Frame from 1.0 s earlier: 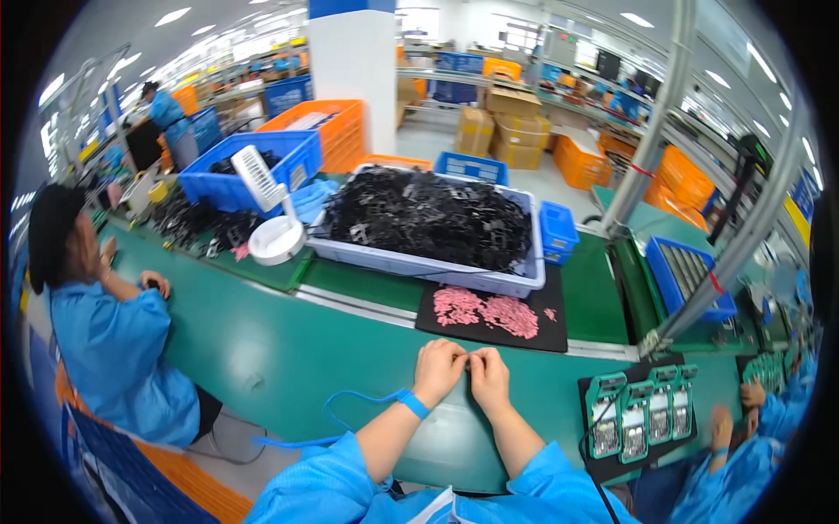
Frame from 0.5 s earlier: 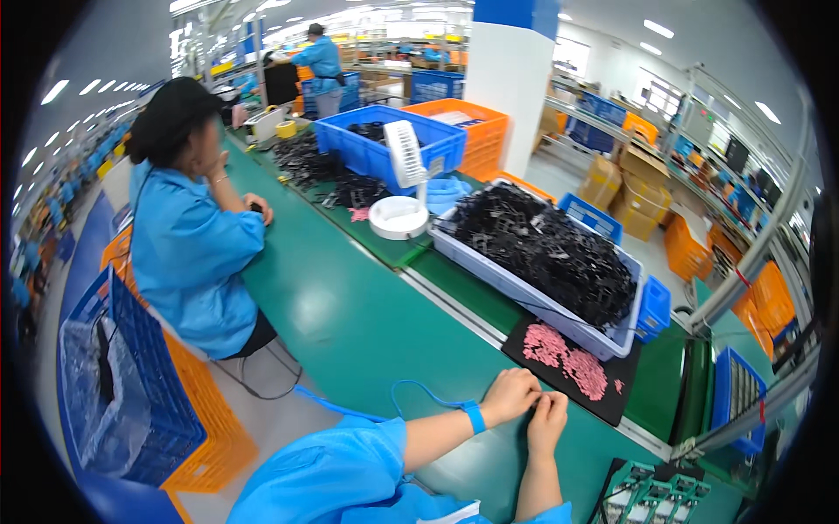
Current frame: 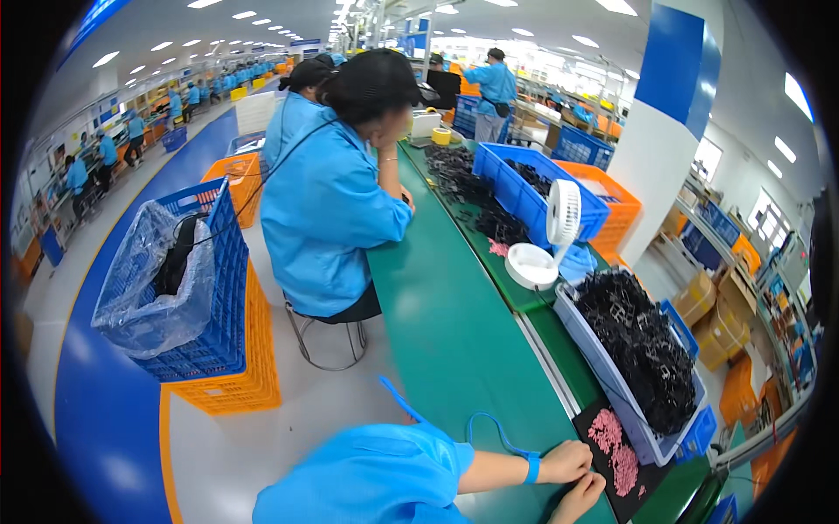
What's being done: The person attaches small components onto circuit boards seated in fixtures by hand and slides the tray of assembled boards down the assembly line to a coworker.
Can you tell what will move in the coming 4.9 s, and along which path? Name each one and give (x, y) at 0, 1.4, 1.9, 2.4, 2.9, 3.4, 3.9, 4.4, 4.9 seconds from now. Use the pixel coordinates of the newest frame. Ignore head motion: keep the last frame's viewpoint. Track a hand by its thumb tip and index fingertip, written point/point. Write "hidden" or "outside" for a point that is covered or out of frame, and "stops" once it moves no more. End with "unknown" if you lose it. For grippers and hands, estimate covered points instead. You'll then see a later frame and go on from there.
left hand: (584, 471)/(578, 469) (579, 468)/(576, 467) (571, 465)/(568, 463) (570, 460)/(566, 458) (569, 459)/(564, 457) (570, 461)/(567, 458) stops
right hand: (590, 474)/(588, 475) (585, 474)/(586, 473) (576, 469)/(575, 470) stops

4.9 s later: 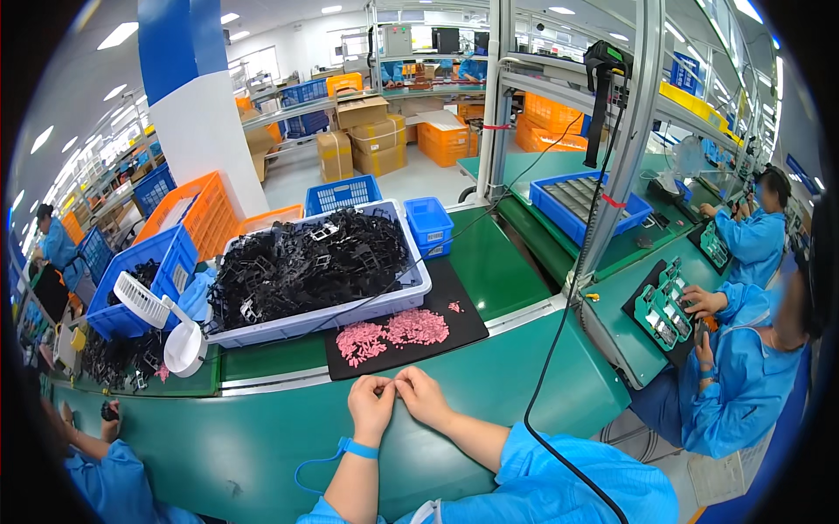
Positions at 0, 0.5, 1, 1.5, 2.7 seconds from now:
right hand: (398, 382)/(399, 379) (406, 376)/(407, 376) stops

